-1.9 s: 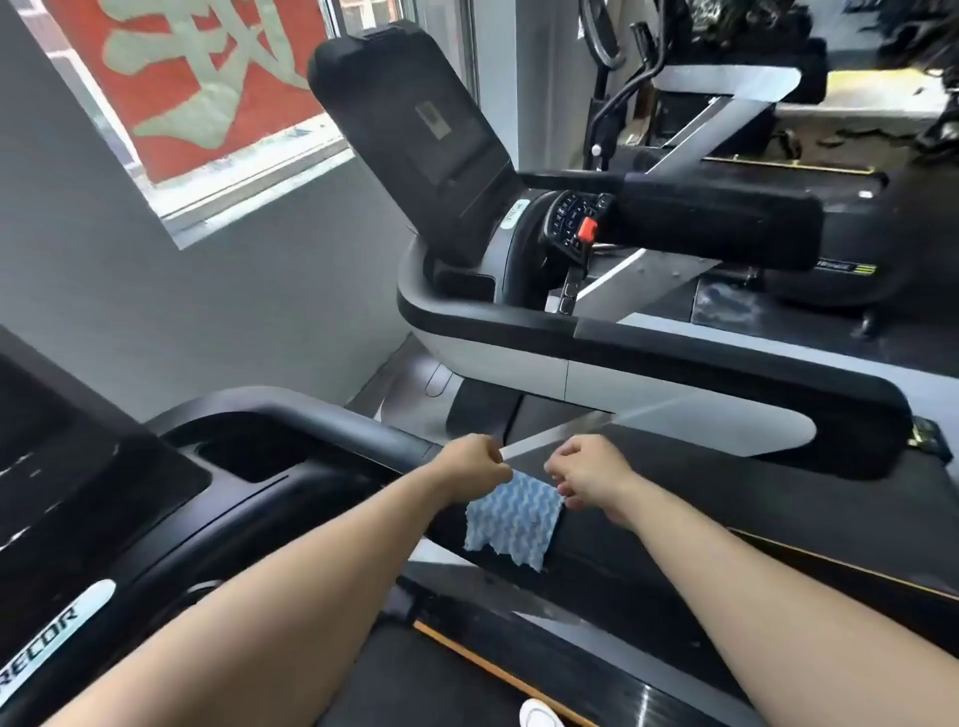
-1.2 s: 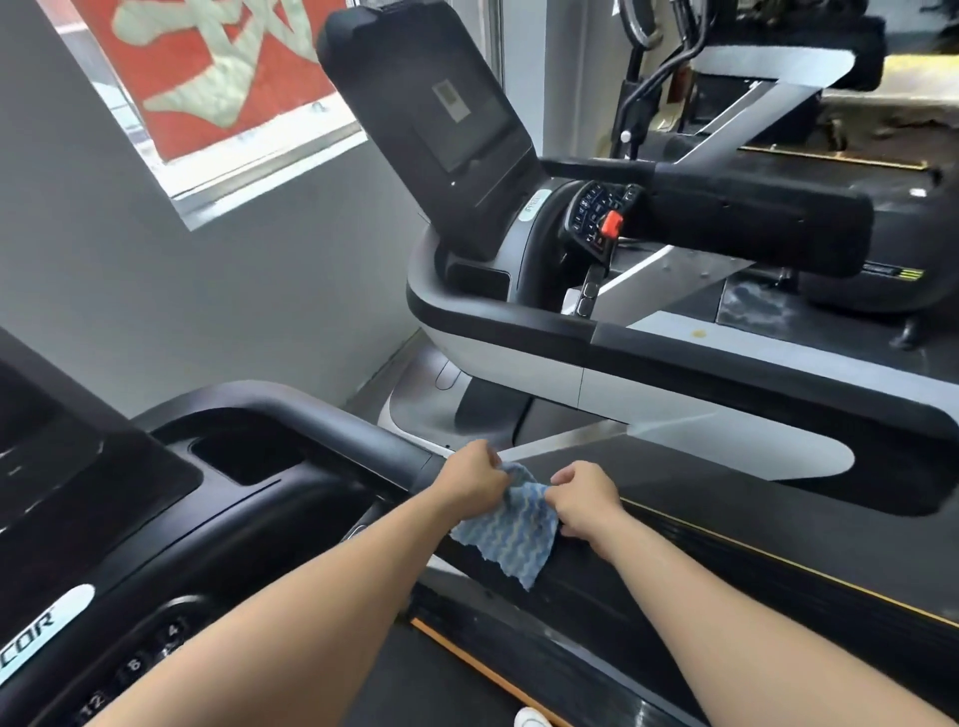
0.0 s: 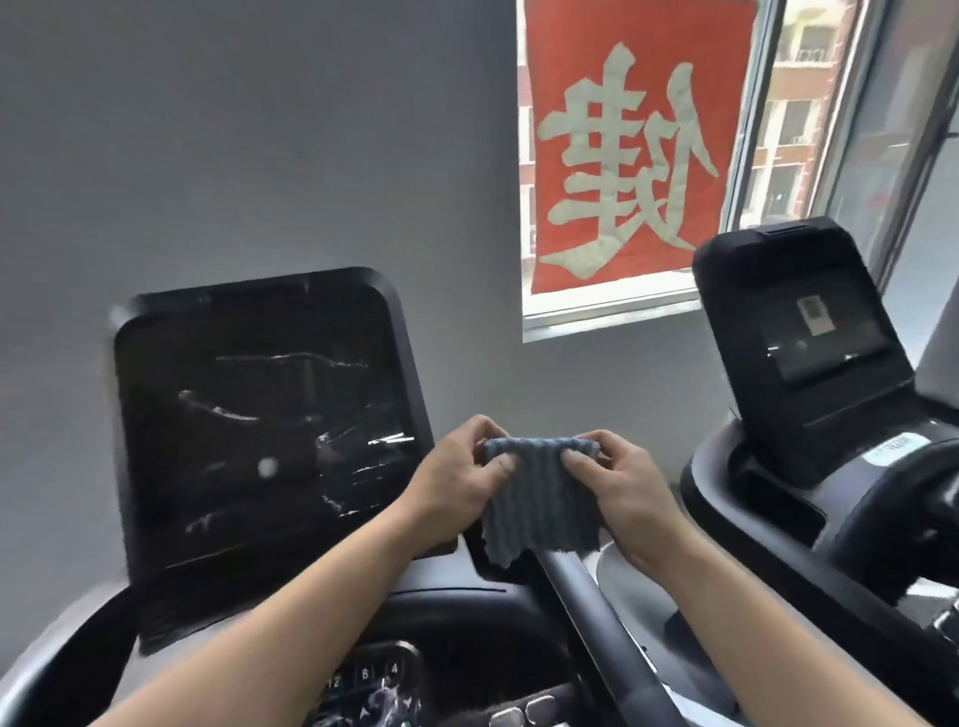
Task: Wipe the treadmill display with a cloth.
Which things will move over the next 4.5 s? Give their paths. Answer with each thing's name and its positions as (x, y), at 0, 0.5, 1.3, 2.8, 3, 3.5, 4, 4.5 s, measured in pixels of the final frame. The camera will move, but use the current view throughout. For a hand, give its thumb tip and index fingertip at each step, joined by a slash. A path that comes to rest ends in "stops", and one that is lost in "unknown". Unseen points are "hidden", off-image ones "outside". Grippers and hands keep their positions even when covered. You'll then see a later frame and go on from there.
blue patterned cloth: (539, 496) (375, 472) (284, 396) (346, 352) (349, 339) (360, 327) (337, 346) (347, 352)
left hand: (521, 454)/(510, 454) (345, 441)/(346, 433) (274, 369)/(274, 368) (249, 436)/(231, 374) stops
right hand: (566, 459)/(564, 462) (391, 427)/(393, 432) (321, 369)/(321, 368) (374, 377)/(358, 350) (369, 368)/(360, 340) (383, 355)/(373, 328) (369, 369)/(349, 341) (379, 374)/(361, 352)

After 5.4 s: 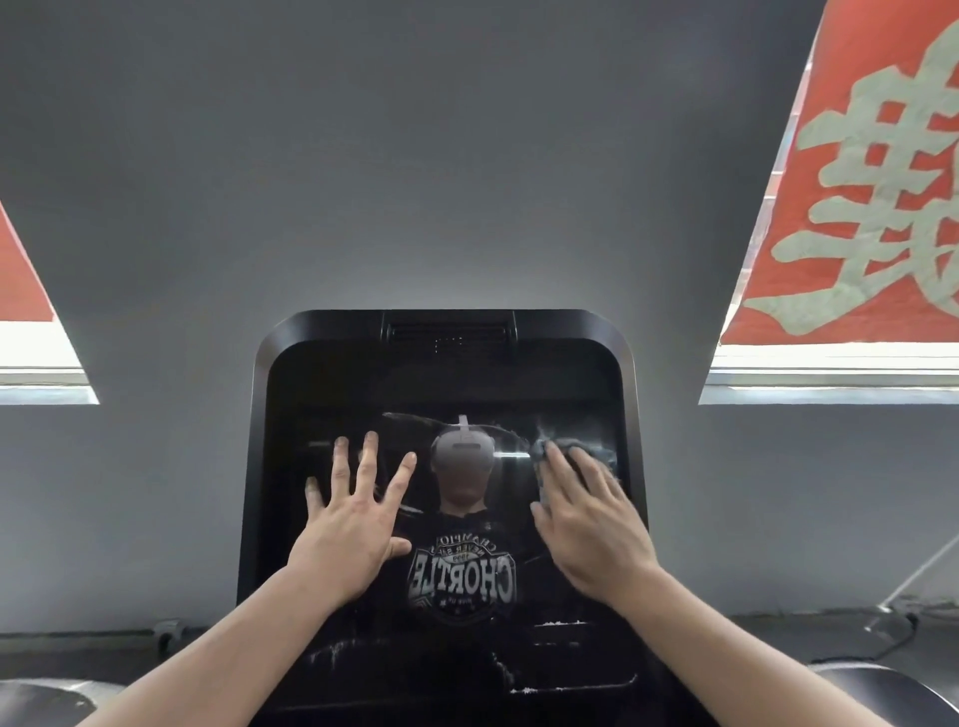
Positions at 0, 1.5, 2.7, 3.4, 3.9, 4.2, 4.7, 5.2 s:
blue patterned cloth: (551, 457) (581, 471) (559, 524) (595, 507) (599, 530) (597, 529) (600, 541) (555, 591)
right hand: (544, 503)/(553, 457) (596, 549)/(583, 483) (588, 587)/(562, 523) (605, 585)/(596, 513) (624, 620)/(608, 539) (613, 626)/(601, 541) (632, 617)/(612, 546) (589, 652)/(556, 596)

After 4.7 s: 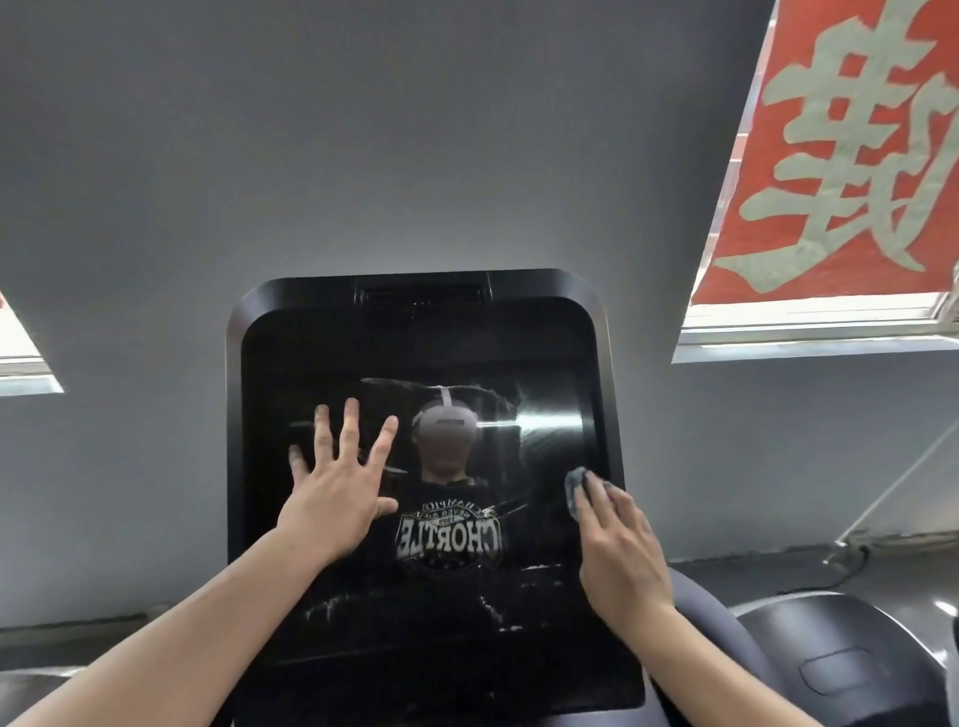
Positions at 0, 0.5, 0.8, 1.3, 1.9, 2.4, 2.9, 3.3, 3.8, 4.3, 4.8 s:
blue patterned cloth: (578, 489) (538, 537) (547, 552) (578, 538) (566, 568) (580, 561) (600, 571) (572, 599) (602, 606) (583, 610) (556, 611)
left hand: (397, 500)/(386, 413) (398, 501)/(385, 414) (399, 499)/(386, 413) (397, 500)/(387, 414) (398, 504)/(385, 418) (418, 539)/(383, 433) stops
right hand: (609, 556)/(590, 493) (570, 588)/(539, 542) (585, 598)/(558, 555) (591, 603)/(575, 544) (593, 632)/(570, 571) (589, 639)/(577, 569) (612, 659)/(602, 578) (576, 698)/(568, 622) outside/(586, 621) (590, 695)/(569, 616) (562, 689)/(540, 633)

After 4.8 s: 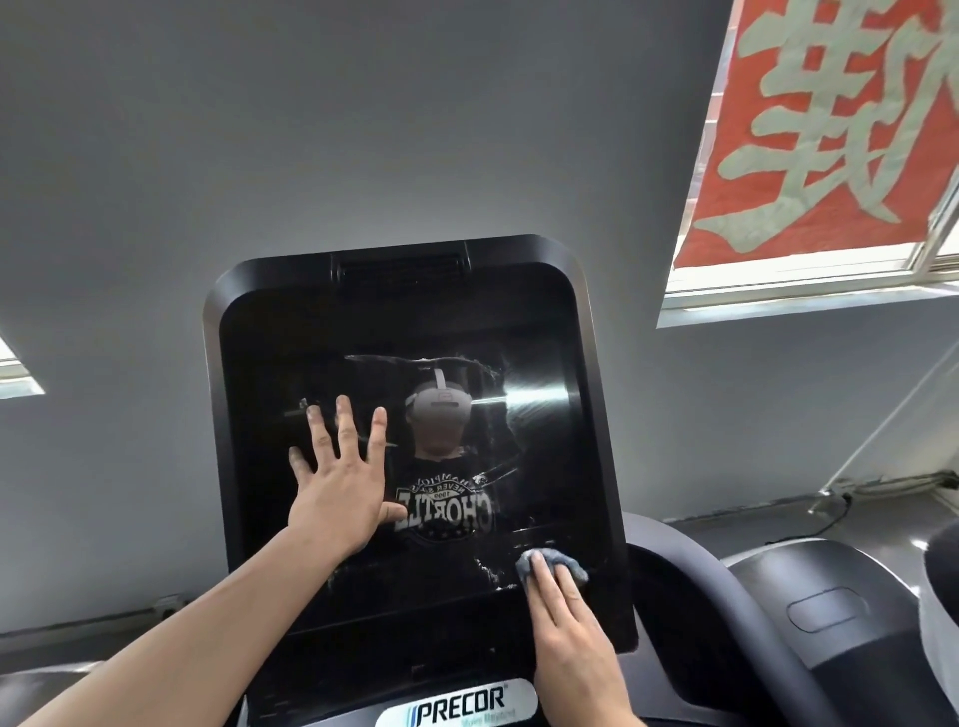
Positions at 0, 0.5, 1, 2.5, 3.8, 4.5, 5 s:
blue patterned cloth: (550, 567) (575, 506) (537, 504) (479, 314) (512, 341) (491, 349) (508, 354)
right hand: (558, 637)/(536, 589) (588, 570)/(574, 512) (560, 555)/(544, 508) (489, 363)/(474, 307) (536, 385)/(511, 335) (516, 404)/(488, 347) (540, 397)/(505, 351)

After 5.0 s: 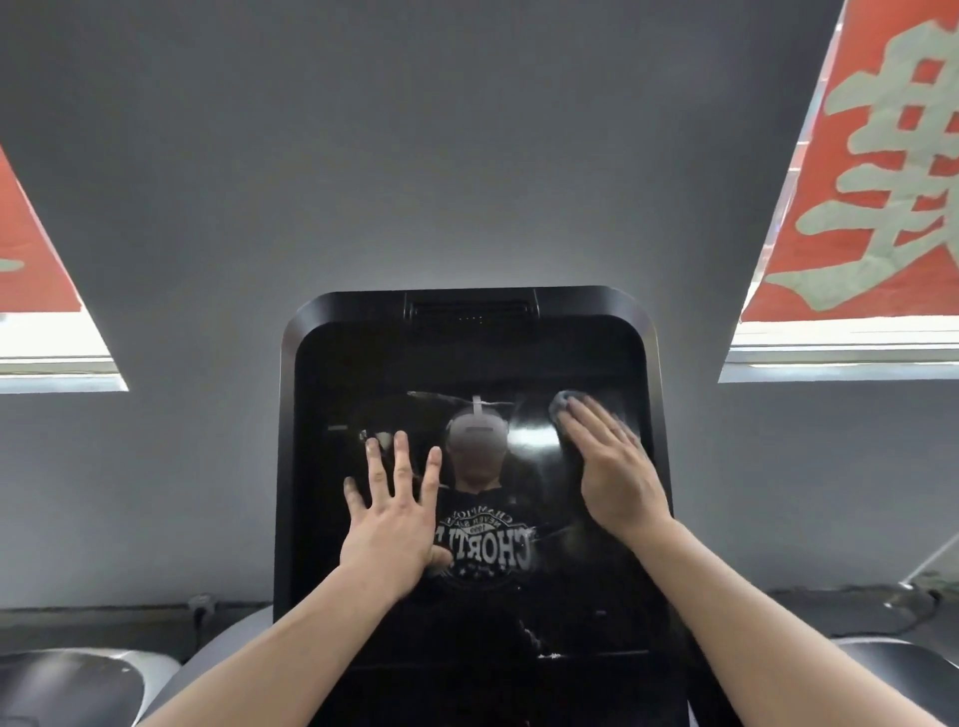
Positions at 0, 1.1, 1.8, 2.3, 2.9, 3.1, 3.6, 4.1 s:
blue patterned cloth: (569, 408) (551, 461) (535, 501) (581, 478) (559, 535) (558, 535) (563, 548) (575, 555)
right hand: (600, 456)/(567, 404) (572, 527)/(550, 462) (558, 562)/(523, 508) (613, 537)/(578, 481) (597, 592)/(556, 544) (570, 616)/(543, 543) (599, 619)/(555, 554) (578, 650)/(566, 557)

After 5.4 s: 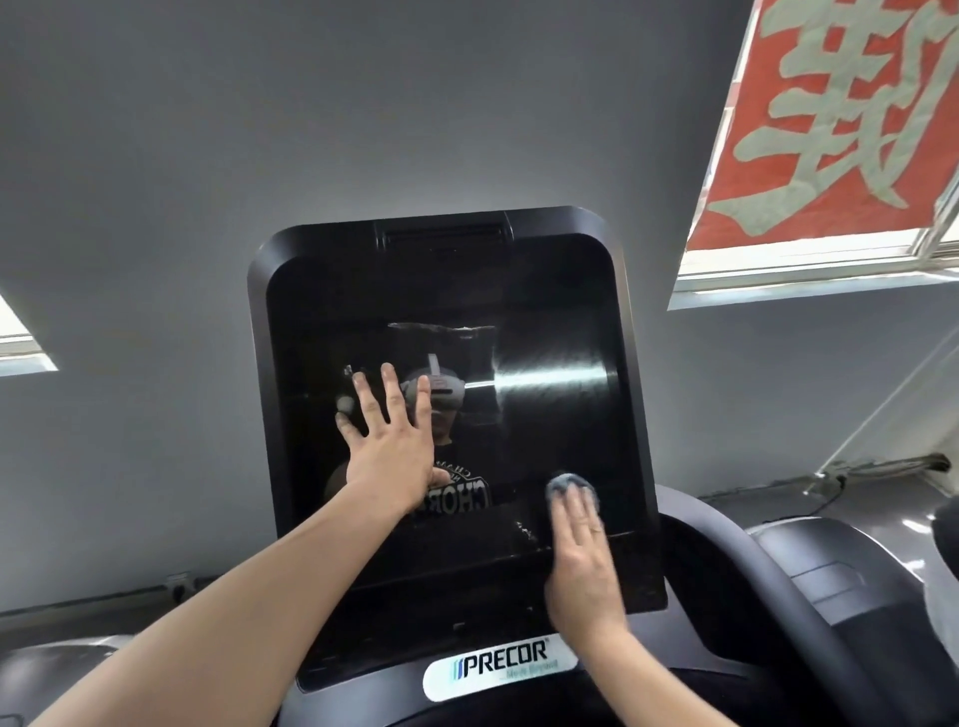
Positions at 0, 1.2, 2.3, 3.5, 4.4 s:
blue patterned cloth: (569, 492) (592, 517) (544, 522) (543, 415) (508, 302)
right hand: (578, 580)/(561, 494) (608, 609)/(584, 526) (573, 588)/(537, 528) (546, 413)/(534, 387) (525, 324)/(528, 301)

